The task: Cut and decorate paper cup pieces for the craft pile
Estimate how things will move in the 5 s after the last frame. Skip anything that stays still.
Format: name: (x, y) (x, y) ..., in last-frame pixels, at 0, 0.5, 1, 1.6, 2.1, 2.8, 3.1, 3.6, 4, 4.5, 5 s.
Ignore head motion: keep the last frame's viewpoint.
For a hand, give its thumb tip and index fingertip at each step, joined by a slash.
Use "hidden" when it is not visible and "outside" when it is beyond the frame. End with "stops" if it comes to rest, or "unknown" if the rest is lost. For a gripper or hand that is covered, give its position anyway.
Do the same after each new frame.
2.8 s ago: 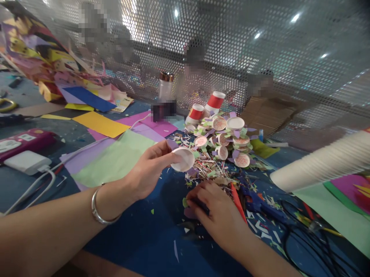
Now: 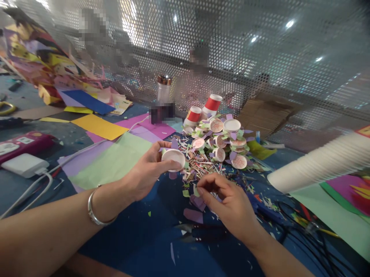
white paper cup base with green and purple tabs: (173, 160) (184, 168) (184, 180) (186, 189) (186, 190) (188, 188) (189, 189) (190, 190) (190, 192) (191, 192) (189, 186)
left hand: (185, 163)/(174, 148) (193, 174)/(184, 156) (191, 183)/(192, 157) (195, 200)/(200, 161) (197, 200)/(200, 162) (197, 196)/(200, 165) (200, 196)/(201, 166) (200, 199)/(202, 171) (199, 201)/(203, 173) (198, 201)/(203, 175) (198, 188)/(192, 168)
right hand: (199, 188)/(199, 191) (207, 186)/(206, 176) (202, 191)/(202, 171) (198, 199)/(200, 176) (197, 201)/(200, 179) (199, 199)/(200, 178) (199, 199)/(200, 178) (199, 203)/(198, 178) (200, 206)/(199, 182) (200, 206)/(200, 181) (198, 197)/(203, 178)

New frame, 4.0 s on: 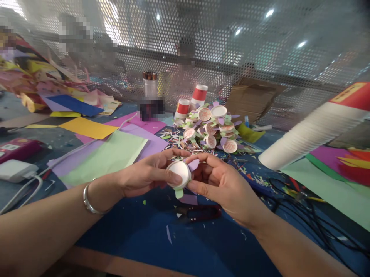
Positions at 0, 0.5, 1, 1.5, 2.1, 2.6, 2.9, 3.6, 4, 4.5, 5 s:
white paper cup base with green and purple tabs: (179, 174) (180, 174) (178, 170) (178, 168) (179, 171) (179, 176) (178, 177) (179, 176) (182, 179) (185, 183) (185, 177)
left hand: (186, 180)/(191, 157) (186, 181)/(192, 159) (186, 170)/(181, 155) (190, 170)/(175, 145) (180, 174)/(181, 140) (181, 181)/(185, 141) (181, 185)/(185, 141) (185, 181)/(183, 143) (189, 183)/(183, 145) (192, 187)/(187, 153) (189, 179)/(181, 149)
right hand: (186, 184)/(186, 164) (188, 185)/(188, 164) (187, 178)/(189, 160) (187, 176)/(189, 158) (191, 178)/(188, 162) (190, 180)/(183, 167) (189, 182)/(180, 167) (195, 175)/(191, 160) (195, 167)/(194, 162) (195, 166)/(195, 171) (200, 161)/(200, 167)

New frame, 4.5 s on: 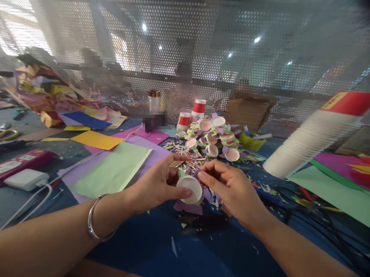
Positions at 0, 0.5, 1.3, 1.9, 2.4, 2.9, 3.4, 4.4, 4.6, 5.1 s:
white paper cup base with green and purple tabs: (189, 190) (189, 184) (180, 167) (177, 161) (178, 164) (179, 167) (198, 137) (217, 112) (216, 111) (210, 114)
left hand: (196, 192)/(190, 161) (193, 185)/(184, 156) (182, 162)/(173, 147) (186, 161)/(169, 141) (187, 164)/(172, 142) (185, 163)/(172, 144) (167, 149)/(166, 144) (173, 152)/(173, 147) (174, 152)/(174, 147) (181, 160)/(181, 153)
right hand: (198, 172)/(198, 177) (203, 167)/(203, 174) (199, 173)/(202, 183) (192, 181)/(193, 194) (189, 182)/(192, 194) (189, 178)/(188, 187) (205, 147)/(207, 152) (220, 112)/(221, 113) (221, 113)/(222, 113) (216, 111)/(218, 111)

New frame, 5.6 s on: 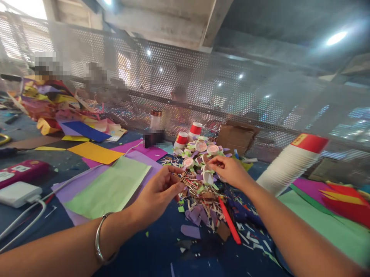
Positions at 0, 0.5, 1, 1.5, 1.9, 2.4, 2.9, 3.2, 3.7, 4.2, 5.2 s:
white paper cup base with green and purple tabs: (208, 178) (208, 178) (208, 178) (208, 178) (208, 178) (208, 178) (208, 178) (208, 178) (212, 180) (212, 173) (195, 208)
white paper cup base with green and purple tabs: hidden hidden hidden hidden (186, 164) (168, 203) (168, 203) (168, 203) (166, 200) (164, 205) (164, 205)
left hand: (185, 182)/(183, 174) (187, 185)/(185, 180) (184, 183)/(183, 177) (181, 179)/(179, 171) (170, 164)/(166, 157) (173, 172)/(171, 165) (178, 225)/(175, 190) (171, 221)/(175, 190) (163, 206)/(180, 179) (173, 185)/(178, 167) (185, 205)/(193, 213)
right hand: (207, 165)/(208, 161) (203, 173)/(203, 168) (205, 154)/(206, 149) (204, 138)/(205, 133) (195, 175)/(188, 170) (202, 167)/(200, 166) (212, 155)/(212, 152) (211, 173)/(210, 170) (209, 175)/(208, 169) (212, 167)/(212, 168) (215, 198)/(210, 197)

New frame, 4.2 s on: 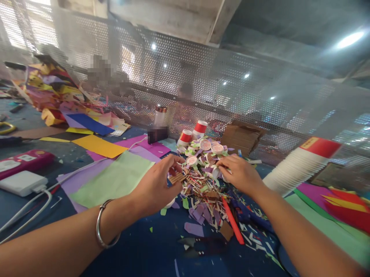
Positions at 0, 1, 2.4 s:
white paper cup base with green and purple tabs: (218, 172) (205, 207) (168, 240)
left hand: (179, 182)/(184, 165) (191, 203)/(200, 211) (174, 207)/(180, 208)
right hand: (217, 166)/(216, 167) (222, 198)/(217, 196) (233, 218)/(226, 222)

